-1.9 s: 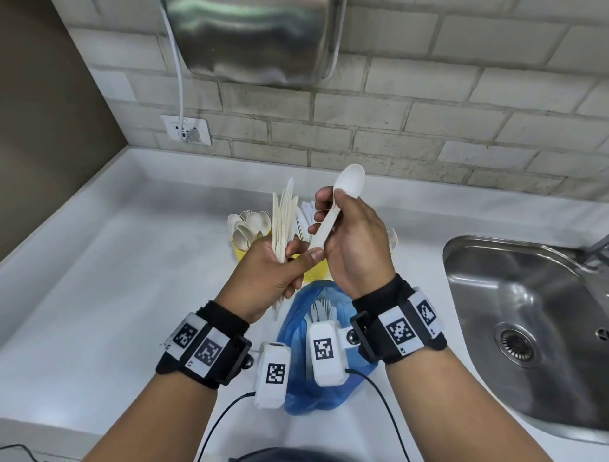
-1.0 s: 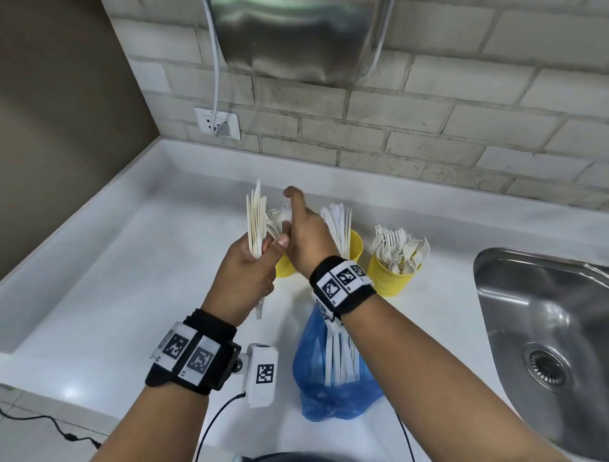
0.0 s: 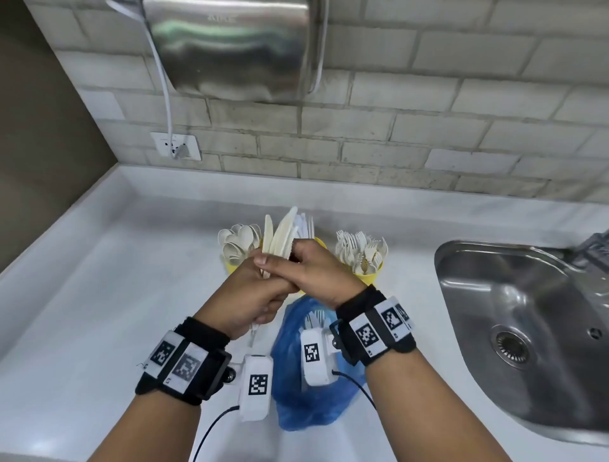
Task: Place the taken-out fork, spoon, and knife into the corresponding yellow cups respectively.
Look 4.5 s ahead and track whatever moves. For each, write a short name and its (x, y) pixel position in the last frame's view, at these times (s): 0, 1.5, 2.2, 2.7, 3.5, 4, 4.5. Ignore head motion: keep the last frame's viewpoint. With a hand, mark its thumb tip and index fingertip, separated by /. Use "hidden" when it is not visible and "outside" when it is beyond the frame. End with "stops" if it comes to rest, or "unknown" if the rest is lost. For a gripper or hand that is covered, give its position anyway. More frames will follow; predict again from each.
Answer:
bunch of cream plastic knives: (274, 250) (352, 238) (356, 244) (350, 236) (333, 216) (349, 204) (307, 245)
left hand: (293, 284)/(295, 278) (333, 252)/(348, 257) (337, 257)/(348, 264) (336, 248)/(337, 254) (326, 224)/(328, 227) (295, 257)/(305, 251) (305, 276)/(306, 272)
right hand: (256, 256)/(254, 258) (363, 218)/(358, 233) (349, 219)/(340, 239) (353, 202)/(348, 201) (337, 204)/(334, 214) (349, 185)/(353, 202) (299, 236)/(306, 237)

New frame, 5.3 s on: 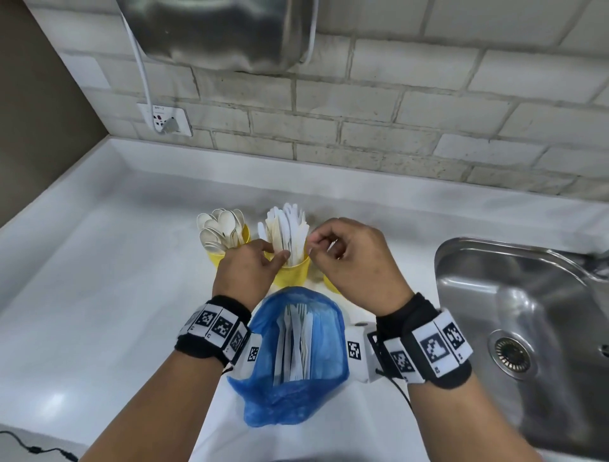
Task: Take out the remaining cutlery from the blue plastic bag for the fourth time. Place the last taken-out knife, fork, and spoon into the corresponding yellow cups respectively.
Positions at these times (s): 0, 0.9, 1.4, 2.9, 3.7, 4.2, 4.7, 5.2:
blue plastic bag: (293, 360) (291, 356) (293, 349) (296, 353) (299, 338) (309, 363) (295, 357) (295, 357)
bunch of white forks and mixed cutlery: (294, 344) (294, 344) (292, 331) (276, 326) (254, 300) (275, 301) (289, 278) (258, 268)
left hand: (286, 249)/(275, 252) (302, 359)/(270, 338) (307, 357)/(283, 342) (281, 337)/(277, 339) (272, 289)/(278, 286) (297, 278)/(302, 274) (321, 275)/(323, 277) (282, 262)/(300, 256)
right hand: (314, 249)/(311, 247) (331, 360)/(332, 368) (321, 371)/(299, 349) (348, 311)/(348, 326) (326, 343)/(325, 339) (323, 333)/(327, 287) (278, 319)/(269, 329) (258, 299)/(245, 304)

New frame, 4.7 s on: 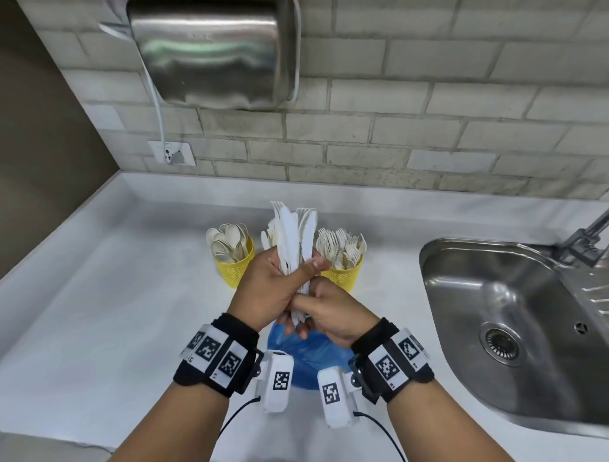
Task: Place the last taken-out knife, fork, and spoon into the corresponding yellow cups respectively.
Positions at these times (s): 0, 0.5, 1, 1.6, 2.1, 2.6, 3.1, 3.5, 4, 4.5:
bunch of white forks and mixed cutlery: (294, 257) (272, 253) (268, 258) (258, 252) (250, 253) (251, 250) (249, 249) (246, 244) (251, 244) (251, 244)
bunch of white plastic knives: hidden hidden hidden hidden (287, 234) (302, 238) (304, 232) (291, 234) (302, 203) (301, 210)
left hand: (318, 257)/(320, 261) (286, 252)/(300, 248) (284, 260)/(295, 258) (269, 259)/(279, 268) (261, 264)/(273, 264) (264, 260)/(278, 259) (262, 258)/(275, 255) (261, 252)/(272, 249) (260, 254)/(266, 259) (260, 255)/(253, 262)
right hand: (286, 302)/(279, 309) (268, 285)/(257, 290) (270, 280)/(253, 285) (293, 249)/(285, 244) (296, 223)/(291, 233) (283, 224)/(284, 221) (275, 221)/(284, 225) (281, 222)/(272, 238) (274, 204)/(284, 220) (280, 210)/(276, 222)

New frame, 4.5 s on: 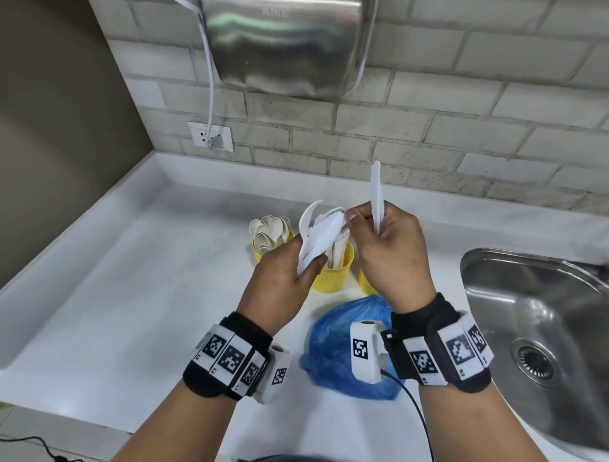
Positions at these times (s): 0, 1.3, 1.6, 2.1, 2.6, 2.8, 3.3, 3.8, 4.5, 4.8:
bunch of white plastic knives: (377, 211) (365, 224) (371, 226) (389, 220) (392, 220) (408, 211) (408, 211) (461, 213) (373, 204) (359, 203)
left hand: (321, 255)/(315, 262) (322, 253)/(307, 255) (328, 257)/(315, 248) (338, 262)/(321, 258) (333, 252)/(325, 256) (329, 249)/(326, 250) (331, 248)/(331, 257) (326, 247)/(329, 265) (321, 242)/(325, 258) (326, 242)/(322, 262)
right hand: (353, 210)/(347, 222) (332, 226)/(340, 237) (340, 220)/(346, 233) (360, 212)/(356, 220) (361, 211)/(368, 225) (390, 196)/(398, 210) (407, 187)/(397, 208) (457, 186)/(458, 192) (335, 202)/(341, 218) (334, 213)/(331, 213)

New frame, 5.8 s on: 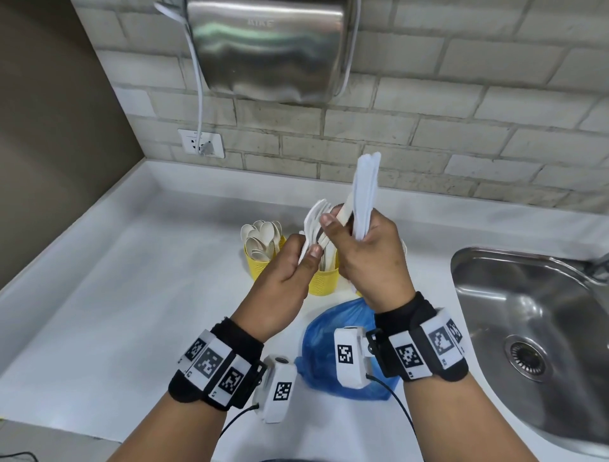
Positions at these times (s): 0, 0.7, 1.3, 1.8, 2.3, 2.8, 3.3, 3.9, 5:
bunch of white forks and mixed cutlery: (310, 238) (303, 251) (286, 256) (294, 250) (294, 239) (299, 228) (304, 234) (298, 241) (294, 260)
bunch of white plastic knives: (362, 211) (422, 203) (355, 224) (397, 223) (378, 229) (326, 237) hidden hidden hidden
white plastic spoons: hidden (306, 241) (289, 245) (298, 241) (301, 232) (309, 223) (316, 227) (337, 235) (322, 243)
left hand: (317, 244)/(314, 263) (311, 243)/(318, 263) (295, 242)/(305, 259) (300, 243)/(311, 261) (298, 241)/(310, 251) (301, 232)/(316, 234) (308, 237)/(323, 243) (303, 242)/(313, 260) (297, 230)/(299, 238)
right hand: (329, 215)/(332, 224) (401, 180)/(394, 210) (321, 224)/(326, 255) (364, 221)/(358, 246) (354, 226)/(359, 250) (315, 239)/(336, 238) (325, 224)/(322, 228) (354, 219)/(352, 227) (315, 240)/(314, 245)

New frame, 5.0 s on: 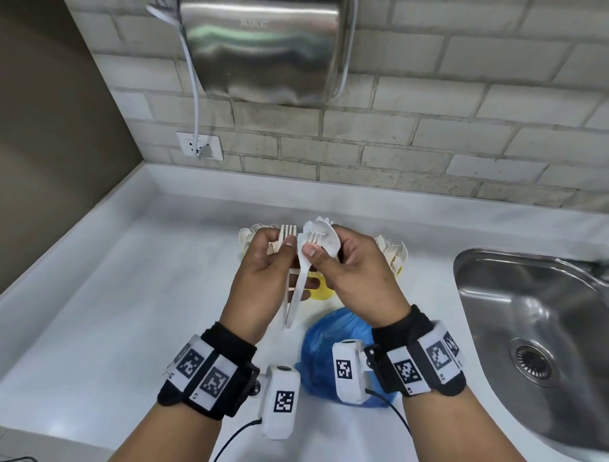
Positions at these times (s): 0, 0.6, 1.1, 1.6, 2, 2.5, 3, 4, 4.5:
bunch of white forks and mixed cutlery: (290, 266) (290, 256) (236, 252) (245, 262) (247, 259) (283, 251) (322, 257) (381, 252) (394, 244)
white plastic spoons: (318, 249) (343, 244) (286, 227) hidden hidden hidden hidden hidden hidden
left hand: (293, 236)/(295, 244) (287, 236)/(300, 258) (233, 238)/(252, 249) (240, 241)/(260, 251) (241, 242)/(264, 247) (286, 250)/(296, 257) (323, 248)/(338, 265) (381, 249)/(377, 275) (351, 237)/(364, 255)
right hand: (311, 245)/(310, 251) (339, 222)/(338, 233) (301, 216)/(291, 206) (272, 244)/(261, 224) (276, 252)/(265, 241) (292, 236)/(291, 241) (344, 235)/(350, 227) (381, 229)/(376, 233) (416, 211)/(412, 214)

